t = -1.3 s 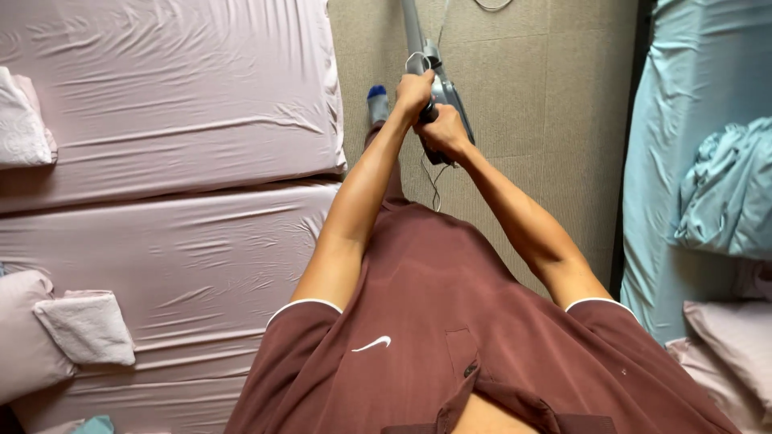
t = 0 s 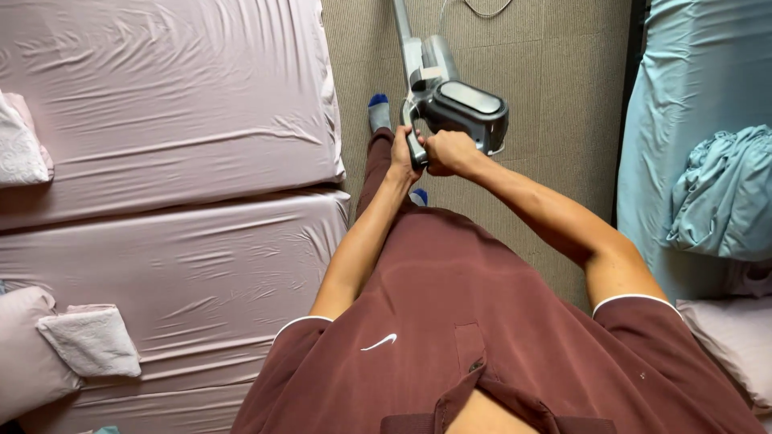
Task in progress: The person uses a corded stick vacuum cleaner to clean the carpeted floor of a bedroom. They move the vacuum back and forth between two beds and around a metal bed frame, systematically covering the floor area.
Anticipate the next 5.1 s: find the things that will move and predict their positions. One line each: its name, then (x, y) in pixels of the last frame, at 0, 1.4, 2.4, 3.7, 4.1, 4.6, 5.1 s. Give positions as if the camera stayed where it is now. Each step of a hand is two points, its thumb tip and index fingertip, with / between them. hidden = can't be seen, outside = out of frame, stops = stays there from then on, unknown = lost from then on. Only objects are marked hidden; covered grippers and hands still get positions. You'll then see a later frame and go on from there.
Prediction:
gray corded stick vacuum cleaner: (437, 90) outside outside outside outside outside outside
left hand: (411, 125)/(418, 131) outside outside outside outside outside outside
right hand: (432, 168)/(435, 156) outside outside outside outside outside outside

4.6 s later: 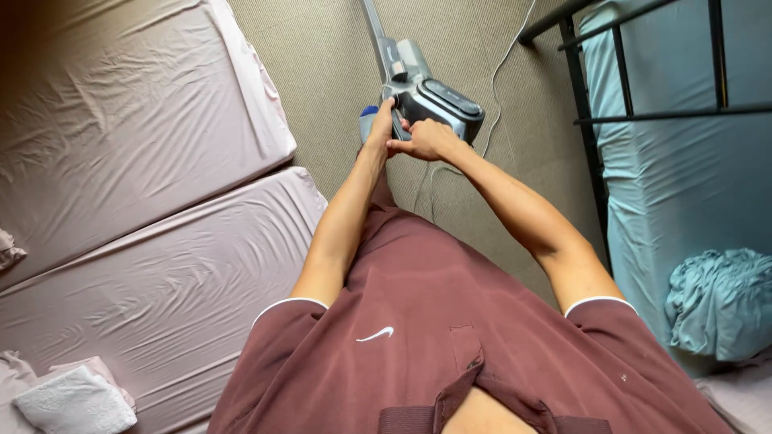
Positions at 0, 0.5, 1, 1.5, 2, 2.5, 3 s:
gray corded stick vacuum cleaner: (416, 87) outside (425, 63) (416, 138) (418, 44) outside outside
left hand: (393, 101)/(402, 114) (379, 3)/(386, 25) (408, 78)/(413, 98) (402, 147)/(402, 162) (408, 62)/(413, 82) (401, 20)/(406, 45) outside/(400, 27)
right hand: (383, 143)/(410, 142) (359, 30)/(389, 38) (392, 112)/(416, 122) (381, 185)/(400, 200) (380, 88)/(407, 111) (370, 32)/(401, 64) (363, 16)/(393, 50)

